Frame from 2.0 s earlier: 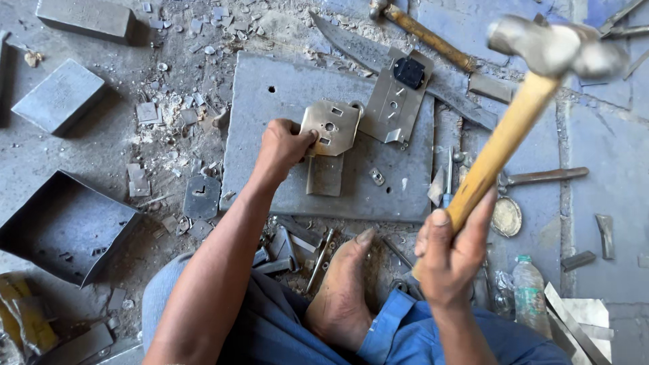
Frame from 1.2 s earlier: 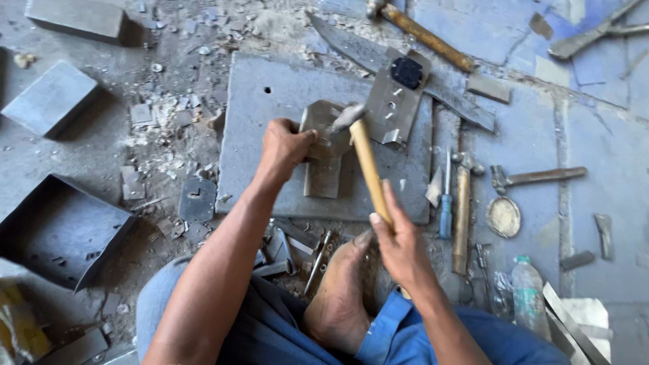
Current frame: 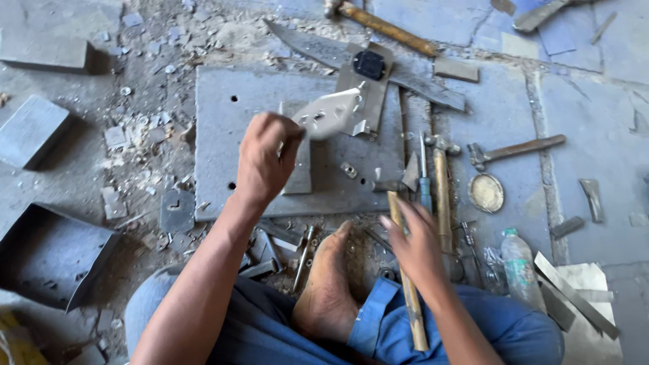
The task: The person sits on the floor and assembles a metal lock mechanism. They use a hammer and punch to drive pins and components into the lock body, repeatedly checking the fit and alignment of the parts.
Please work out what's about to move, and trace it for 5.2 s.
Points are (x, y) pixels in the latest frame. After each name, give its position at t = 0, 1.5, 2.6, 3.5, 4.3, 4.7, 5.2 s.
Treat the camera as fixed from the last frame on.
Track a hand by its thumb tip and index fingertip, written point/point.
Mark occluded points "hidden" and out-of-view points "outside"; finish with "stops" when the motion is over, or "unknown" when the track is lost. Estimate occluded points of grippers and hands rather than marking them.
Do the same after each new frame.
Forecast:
ball-peen hammer with light wooden handle: (405, 259) (386, 247) stops
octagonal slotted metal lock plate: (324, 116) (348, 145) (354, 140) (351, 150) (311, 120) (289, 86) (267, 88)
small metal keyhole bushing: (349, 170) (366, 147) (357, 138) hidden hidden hidden hidden
left hand: (299, 135)/(293, 133) (322, 164)/(329, 156) (329, 161)/(334, 157) (327, 174)/(346, 149) (295, 146)/(305, 120) (280, 119)/(279, 92) (280, 109)/(272, 82)
right hand: (387, 224)/(399, 204) (376, 154)/(371, 148) (367, 146)/(374, 149) (380, 148)/(380, 135) (326, 121)/(326, 109) (42, 233)/(41, 223) (53, 222)/(62, 223)

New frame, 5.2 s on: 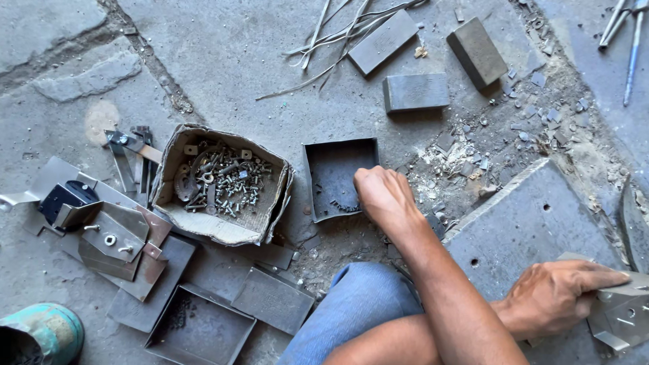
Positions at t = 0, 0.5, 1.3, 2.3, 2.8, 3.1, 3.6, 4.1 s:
octagonal slotted metal lock plate: (603, 279) (595, 270) (566, 233) (574, 323) (576, 336) (568, 336) (563, 332) (555, 325)
small metal keyhole bushing: hidden hidden hidden (571, 324) (576, 336) (568, 336) (563, 331) (555, 324)
left hand: (590, 301)/(617, 283) (598, 300)/(616, 286) (551, 246)/(562, 237) (582, 312)/(575, 310) (585, 320)/(576, 321) (580, 314)/(575, 322) (573, 314)/(562, 321) (575, 314)/(566, 313)
right hand: (369, 186)/(368, 189) (348, 192)/(345, 194) outside (583, 349)/(597, 341) (590, 357)/(601, 342) (592, 363)/(594, 349) (578, 355)/(586, 339) (568, 343)/(566, 328)

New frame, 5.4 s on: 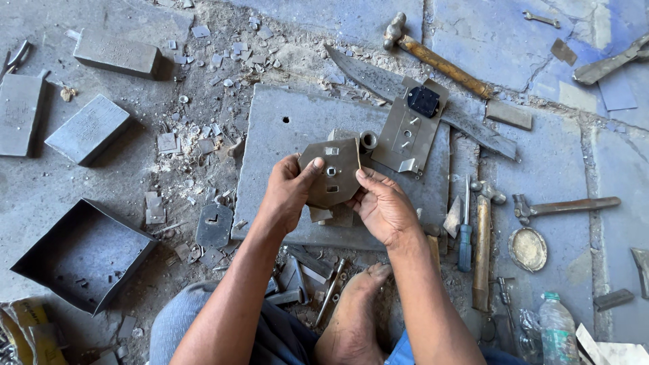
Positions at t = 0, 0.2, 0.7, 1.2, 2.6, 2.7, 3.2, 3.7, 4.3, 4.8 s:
ball-peen hammer with light wooden handle: (435, 259) (435, 259) (435, 259) (440, 306) (385, 226) (382, 227) (377, 223) (373, 227) (375, 221) (371, 232)
left hand: (320, 159)/(323, 162) (319, 160)/(323, 161) (321, 164)/(320, 160) (318, 168)/(317, 166) (316, 165)/(323, 166) (317, 166)/(324, 166) (317, 165)/(324, 167) (324, 166)/(326, 170) (325, 169)/(321, 175) (325, 168)/(319, 180)
right hand: (363, 173)/(352, 167) (363, 172)/(354, 167) (361, 175)/(357, 170) (431, 258)/(438, 238) (386, 238)/(389, 203) (386, 238)/(384, 204) (388, 236)/(383, 201) (385, 238)/(380, 204) (385, 237)/(383, 204) (386, 248)/(380, 213)

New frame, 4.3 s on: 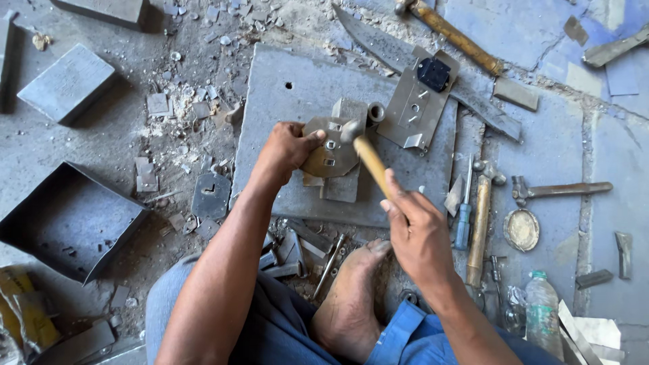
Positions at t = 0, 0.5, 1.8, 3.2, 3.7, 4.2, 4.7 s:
ball-peen hammer with light wooden handle: (386, 186) (381, 197) (375, 192) (384, 204) (391, 205) (379, 203) (374, 197)
left hand: (325, 134)/(319, 141) (326, 133)/(317, 145) (325, 136)/(316, 148) (324, 137)/(306, 153) (323, 138)/(308, 151) (324, 137)/(309, 149) (320, 145)/(301, 120)
right hand: (388, 205)/(389, 170) (387, 215)/(385, 180) (378, 209)/(381, 178) (385, 219)/(388, 184) (391, 224)/(396, 191) (381, 219)/(386, 185) (374, 214)/(375, 180)

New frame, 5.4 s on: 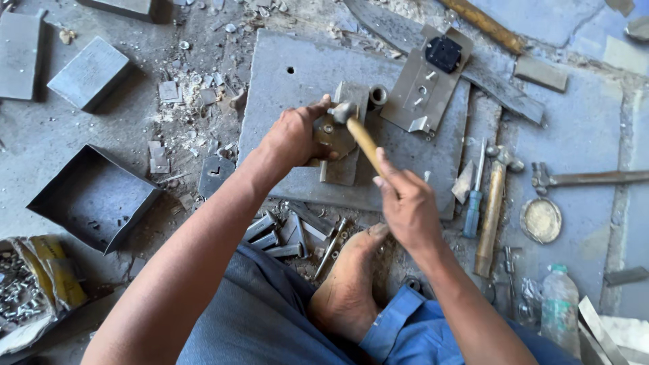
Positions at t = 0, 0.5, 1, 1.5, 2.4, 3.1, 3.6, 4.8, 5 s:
ball-peen hammer with light wooden handle: (377, 160) (383, 166) (393, 167) (429, 157) (389, 163) (428, 269) (428, 269) hidden hidden
octagonal slotted metal lock plate: (333, 132) (331, 130) (333, 128) (331, 127) (329, 126) (342, 137) (341, 143) (365, 136) (369, 136)
long thin steel punch: hidden hidden hidden (428, 260) (428, 260) (428, 260) hidden (326, 66) (346, 72)
left hand: (331, 156)/(328, 100) (333, 153)/(330, 95) (332, 154)/(328, 95) (330, 154)/(328, 91) (331, 151)/(330, 92) (339, 159)/(331, 100) (309, 112)/(290, 85) (348, 93)/(347, 75) (361, 107)/(361, 88)
right hand: (384, 179)/(383, 151) (392, 187)/(391, 154) (395, 184)/(399, 150) (427, 181)/(438, 148) (399, 184)/(399, 149) (433, 239)/(427, 235) (461, 245)/(467, 241) (380, 146)/(381, 145) (390, 147)/(385, 145)

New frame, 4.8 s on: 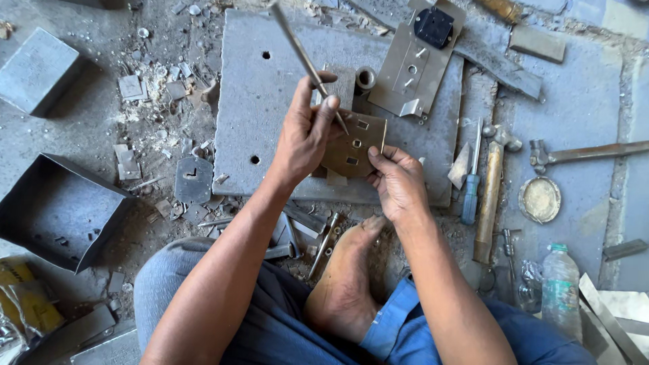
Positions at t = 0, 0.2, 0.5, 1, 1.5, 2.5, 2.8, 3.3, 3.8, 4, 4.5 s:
ball-peen hammer with light wooden handle: hidden hidden (439, 286) (506, 259) (535, 239) outside (494, 223) (440, 305) stops
octagonal slotted metal lock plate: (356, 144) (360, 145) (360, 151) (364, 155) (366, 161) (366, 156) (365, 151) (363, 155) (401, 149) (404, 154) (301, 85)
long thin steel punch: (309, 69) (333, 74) (346, 90) (368, 120) (373, 136) (372, 136) (372, 130) (331, 93) (349, 202) (324, 219) (315, 241)
left hand: (335, 99)/(333, 79) (350, 114)/(348, 93) (354, 127)/(355, 109) (352, 146)/(359, 135) (349, 153)/(361, 141) (349, 158)/(361, 141) (356, 146)/(357, 140) (348, 123)/(349, 107) (315, 193)/(331, 186) (332, 198)/(340, 180) (286, 82)/(286, 65)
right hand: (372, 151)/(374, 150) (383, 152)/(378, 149) (419, 221)/(428, 204) (483, 265)/(506, 227) (503, 234)/(532, 188) (550, 202)/(577, 143) (479, 230)/(490, 187) (412, 216)/(430, 193) (421, 148)/(422, 141) (425, 147)/(424, 134) (381, 126)/(381, 120)

